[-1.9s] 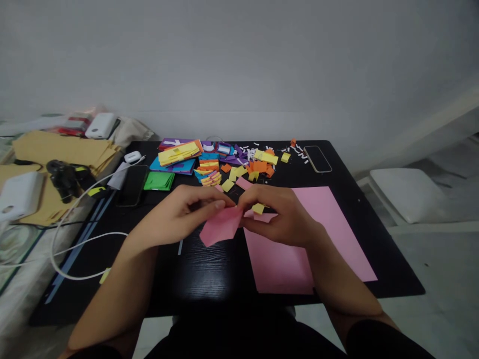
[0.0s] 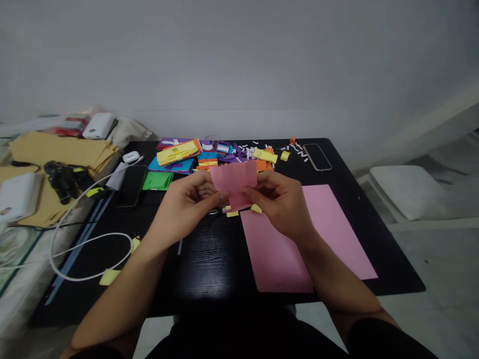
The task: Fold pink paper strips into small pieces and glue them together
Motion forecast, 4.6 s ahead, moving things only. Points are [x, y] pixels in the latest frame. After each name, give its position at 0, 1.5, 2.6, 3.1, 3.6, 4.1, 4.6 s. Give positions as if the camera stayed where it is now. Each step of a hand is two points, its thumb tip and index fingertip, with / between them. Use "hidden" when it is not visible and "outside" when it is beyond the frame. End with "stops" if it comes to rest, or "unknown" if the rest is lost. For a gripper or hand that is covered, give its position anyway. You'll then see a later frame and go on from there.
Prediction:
small folded pink paper piece: [235, 182] [233, 191] [233, 192] [230, 195] [243, 183] [234, 185] [234, 177]
left hand: [234, 195]/[232, 183] [241, 202]/[237, 192] [241, 203]/[238, 187] [238, 206]/[231, 191] [225, 197]/[215, 178] [239, 195]/[235, 181] [234, 194]/[232, 171]
right hand: [237, 190]/[244, 187] [234, 196]/[243, 203] [239, 212]/[235, 198] [241, 214]/[237, 204] [248, 202]/[246, 192] [236, 202]/[240, 193] [243, 186]/[248, 176]

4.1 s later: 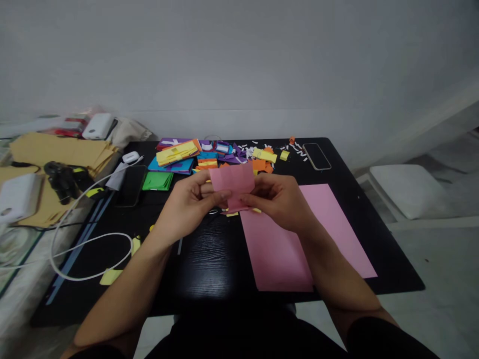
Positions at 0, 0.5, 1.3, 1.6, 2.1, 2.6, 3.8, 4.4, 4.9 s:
small folded pink paper piece: [234, 184] [233, 176] [229, 205] [231, 204] [227, 208] [226, 211] [241, 195] stops
left hand: [238, 195]/[234, 180] [233, 194]/[231, 170] [231, 193]/[230, 191] [226, 194]/[232, 195] [234, 196]/[235, 191] [232, 199]/[229, 193] [231, 192]/[234, 190] [233, 195]/[234, 197] [231, 195]/[231, 196]
right hand: [235, 201]/[239, 193] [242, 185]/[248, 176] [243, 196]/[242, 196] [244, 194]/[242, 195] [234, 201]/[235, 196] [229, 205]/[233, 198] [242, 192]/[237, 187] [236, 191]/[240, 182] [246, 180]/[240, 176]

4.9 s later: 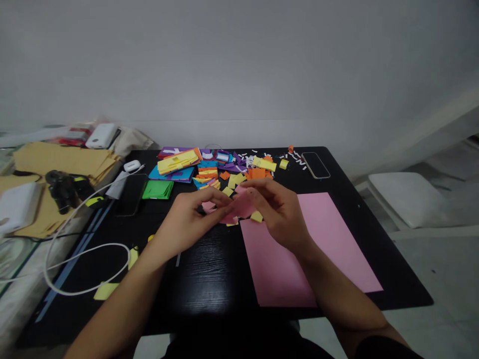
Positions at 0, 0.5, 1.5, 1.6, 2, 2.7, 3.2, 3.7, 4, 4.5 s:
small folded pink paper piece: [242, 204] [235, 195] [235, 213] [235, 213] [236, 210] [235, 218] [237, 213] [238, 211] [234, 209] [235, 203]
left hand: [231, 206]/[232, 206] [234, 204]/[227, 199] [223, 202]/[231, 203] [226, 202]/[229, 201] [234, 203]/[233, 199] [235, 205]/[232, 206] [234, 204]/[234, 201] [231, 206]/[238, 194] [228, 200]/[231, 196] [232, 202]/[232, 200]
right hand: [246, 191]/[241, 187] [237, 202]/[239, 198] [236, 207]/[240, 199] [234, 207]/[240, 197] [237, 205]/[240, 197] [234, 207]/[233, 204] [238, 202]/[238, 197] [241, 199]/[239, 194] [242, 206]/[235, 196] [238, 201]/[238, 198]

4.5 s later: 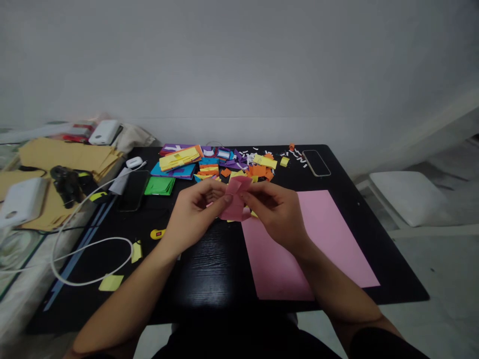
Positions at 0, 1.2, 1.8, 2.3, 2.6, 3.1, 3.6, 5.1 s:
small folded pink paper piece: [236, 198] [235, 214] [235, 196] [236, 198] [235, 190] [242, 180] [247, 176] [239, 176]
right hand: [239, 195]/[238, 193] [252, 203]/[238, 205] [242, 206]/[242, 199] [242, 201]/[239, 203] [243, 201]/[239, 204] [245, 196]/[243, 186] [254, 190]/[263, 162] [243, 194]/[245, 191]

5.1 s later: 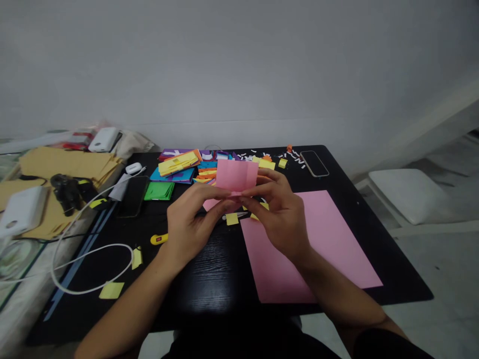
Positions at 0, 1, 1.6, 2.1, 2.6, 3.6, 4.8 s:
small folded pink paper piece: [237, 179] [231, 200] [236, 194] [250, 204] [243, 207] [243, 210] [241, 200]
left hand: [231, 200]/[233, 195] [226, 196]/[203, 180] [226, 196]/[221, 188] [230, 202]/[237, 196] [228, 209]/[232, 196] [226, 209]/[231, 207] [234, 217]/[229, 209]
right hand: [241, 197]/[243, 195] [240, 215]/[236, 189] [248, 194]/[259, 177] [250, 192]/[246, 186] [242, 198]/[242, 187] [245, 197]/[245, 194] [237, 220]/[237, 209]

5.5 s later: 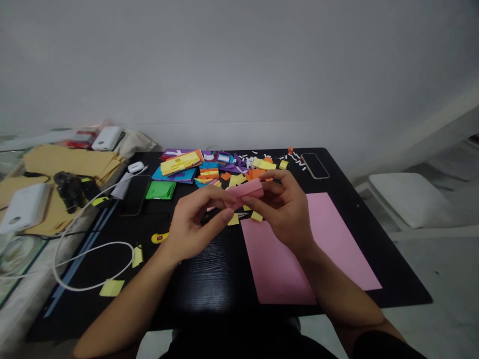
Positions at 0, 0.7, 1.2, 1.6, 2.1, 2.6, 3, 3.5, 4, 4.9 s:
small folded pink paper piece: [244, 193] [249, 182] [239, 186] [233, 190] [223, 199] [232, 197] [250, 211] [256, 210] [259, 206] [248, 226]
black-handled scissors: [221, 219] [221, 219] [221, 219] [221, 219] [221, 219] [221, 219] [221, 219] [229, 219] [237, 232] [234, 244]
left hand: [233, 208]/[236, 205] [236, 214]/[246, 205] [231, 204]/[224, 182] [232, 201]/[222, 179] [232, 201]/[230, 200] [230, 193]/[227, 202] [196, 222]/[198, 224] [206, 227]/[204, 225] [221, 259]/[208, 246] [212, 264]/[204, 253]
right hand: [241, 198]/[261, 180] [239, 198]/[240, 194] [236, 199]/[239, 201] [233, 205]/[236, 204] [230, 206]/[232, 205] [232, 203]/[234, 200] [250, 213]/[251, 212] [259, 213]/[258, 210] [262, 211]/[260, 211] [254, 233]/[259, 228]

